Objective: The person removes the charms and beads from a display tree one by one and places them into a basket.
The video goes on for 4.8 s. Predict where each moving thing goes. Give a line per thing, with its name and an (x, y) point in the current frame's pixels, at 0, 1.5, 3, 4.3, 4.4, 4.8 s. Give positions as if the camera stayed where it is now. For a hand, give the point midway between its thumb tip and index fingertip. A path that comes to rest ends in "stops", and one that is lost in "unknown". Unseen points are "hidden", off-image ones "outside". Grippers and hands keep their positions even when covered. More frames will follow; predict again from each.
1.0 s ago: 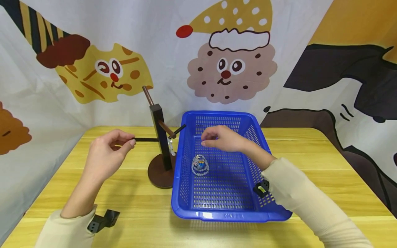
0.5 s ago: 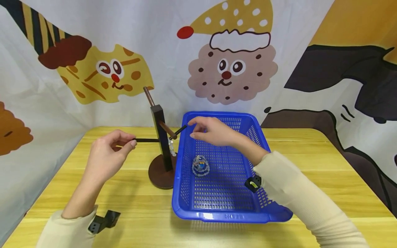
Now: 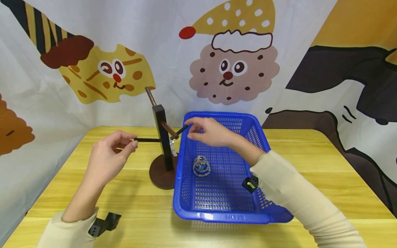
left hand: (138, 141) (178, 138) (148, 136) (133, 135) stops
right hand: (187, 131) (187, 130) (191, 142) (186, 146) (186, 145) (183, 144)

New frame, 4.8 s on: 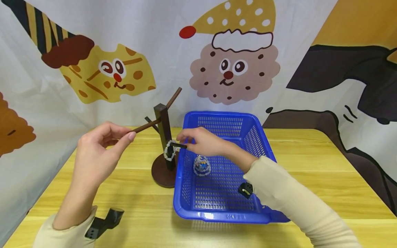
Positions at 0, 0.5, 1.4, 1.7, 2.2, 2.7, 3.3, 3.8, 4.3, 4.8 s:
clear white bead bracelet: (170, 151) (170, 151) (170, 150) (172, 152) (176, 153) (182, 155) (188, 153) (196, 150) (202, 150) (208, 152)
right hand: (183, 143) (177, 141) (180, 146) (180, 145) (185, 146) (189, 148) (195, 147) (203, 144) (209, 145) (213, 147)

